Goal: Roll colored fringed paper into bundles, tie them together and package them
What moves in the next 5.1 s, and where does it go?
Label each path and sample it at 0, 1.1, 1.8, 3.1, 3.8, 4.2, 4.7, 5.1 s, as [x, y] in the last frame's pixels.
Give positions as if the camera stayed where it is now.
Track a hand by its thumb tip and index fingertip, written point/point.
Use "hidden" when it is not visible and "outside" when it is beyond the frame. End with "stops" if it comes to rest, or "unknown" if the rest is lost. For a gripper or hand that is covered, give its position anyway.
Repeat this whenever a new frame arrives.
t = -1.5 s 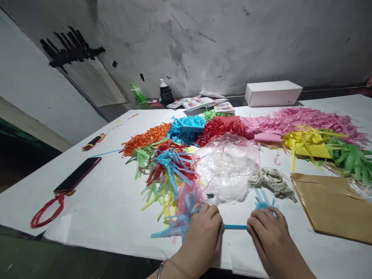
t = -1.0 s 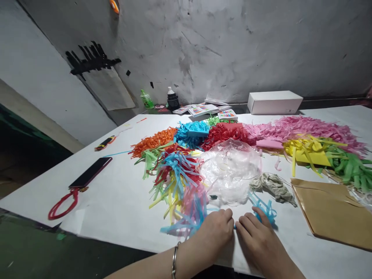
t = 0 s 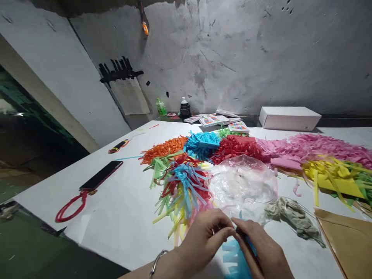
blue fringed paper tassel: [238, 254] [231, 209] [236, 207] [236, 209] [234, 209] [234, 209] [224, 211] [204, 191]
left hand: [236, 229]/[232, 236] [224, 177]/[220, 177] [226, 180]/[221, 182] [226, 182]/[221, 185] [226, 184]/[222, 187] [225, 186]/[222, 188] [214, 190]/[213, 194] [172, 161]/[176, 163]
right hand: [240, 239]/[232, 230] [226, 180]/[227, 190] [228, 185]/[232, 194] [225, 185]/[226, 196] [225, 187]/[226, 197] [225, 188]/[227, 198] [218, 196]/[224, 205] [202, 181]/[199, 178]

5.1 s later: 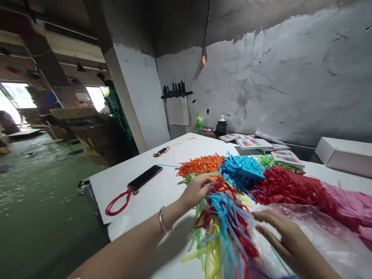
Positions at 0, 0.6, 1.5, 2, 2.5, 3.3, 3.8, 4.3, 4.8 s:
blue fringed paper tassel: [262, 248] hidden hidden hidden outside stops
stack of orange fringed paper: [201, 166] [200, 168] [196, 154] [221, 249] outside outside outside outside outside
left hand: [215, 185]/[218, 188] [186, 206]/[193, 210] [195, 142]/[194, 142] [220, 213]/[229, 190] outside/[269, 278] outside outside outside outside
right hand: [253, 227]/[247, 219] [212, 166]/[215, 164] [217, 160]/[218, 157] [222, 202]/[216, 200] outside outside outside outside outside

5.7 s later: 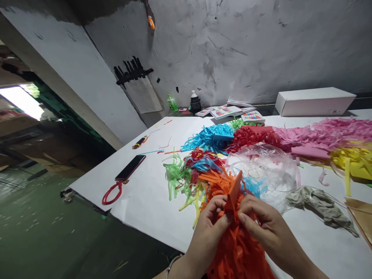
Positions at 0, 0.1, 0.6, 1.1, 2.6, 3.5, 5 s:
stack of orange fringed paper: [235, 229] [236, 230] [235, 230] [235, 230] [232, 225] [231, 224] [218, 212]
left hand: [234, 213]/[231, 213] [233, 212]/[231, 211] [236, 221]/[229, 212] [235, 216]/[228, 213] [230, 216]/[231, 221] [227, 219]/[230, 224] [202, 188]/[208, 188]
right hand: [238, 213]/[244, 229] [239, 213]/[244, 228] [237, 218]/[241, 233] [237, 216]/[241, 230] [236, 217]/[243, 233] [238, 216]/[242, 213] [249, 172]/[241, 171]

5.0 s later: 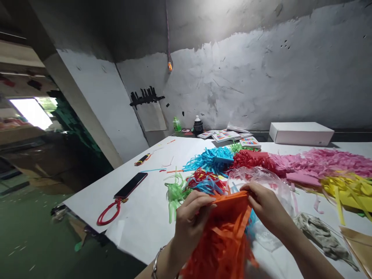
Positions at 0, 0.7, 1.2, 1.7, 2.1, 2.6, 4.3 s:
blue fringed paper tassel: [251, 221] [251, 221] [251, 221] [251, 221] [230, 205] [213, 192] [220, 211]
stack of orange fringed paper: [221, 236] [191, 227] [169, 159] [180, 163] stops
orange fringed paper sheet: hidden [256, 205] [252, 205] [247, 206] [276, 232] [287, 274] [289, 275]
bunch of multicolored paper tassels: [199, 188] [199, 188] [199, 188] [199, 188] [199, 188] [197, 198] [198, 205]
left hand: [210, 204]/[216, 204] [150, 210]/[153, 209] [148, 150]/[149, 150] [213, 205]/[209, 179] [262, 277]/[268, 257] [226, 229]/[227, 222] outside
right hand: [250, 193]/[242, 192] [282, 190]/[274, 186] unknown

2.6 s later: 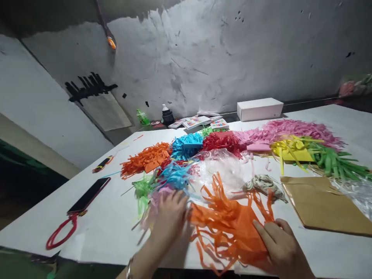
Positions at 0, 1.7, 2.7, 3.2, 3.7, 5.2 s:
blue fringed paper tassel: [179, 180] [190, 193] stops
orange fringed paper sheet: [238, 226] [244, 225] [246, 228] [248, 229] [248, 226] [243, 227]
bunch of multicolored paper tassels: [161, 190] [166, 196] stops
left hand: [192, 209]/[194, 202] [240, 248]/[246, 230] [219, 241]/[225, 229] [230, 243]/[233, 249] [231, 239]/[233, 250] [229, 238]/[231, 248]

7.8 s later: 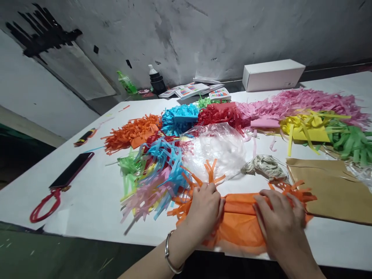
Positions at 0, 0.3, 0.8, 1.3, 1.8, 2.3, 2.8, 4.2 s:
left hand: [221, 197]/[219, 203] [225, 207]/[225, 199] [226, 216]/[226, 219] [218, 207]/[219, 211] [224, 212]/[230, 216] [218, 210]/[225, 215] [225, 210]/[231, 211] [219, 206]/[219, 208]
right hand: [256, 204]/[252, 203] [246, 214]/[240, 213] [262, 223]/[249, 220] [255, 205]/[253, 209] [239, 216]/[234, 221] [257, 218]/[240, 211] [258, 218]/[242, 209] [249, 207]/[250, 213]

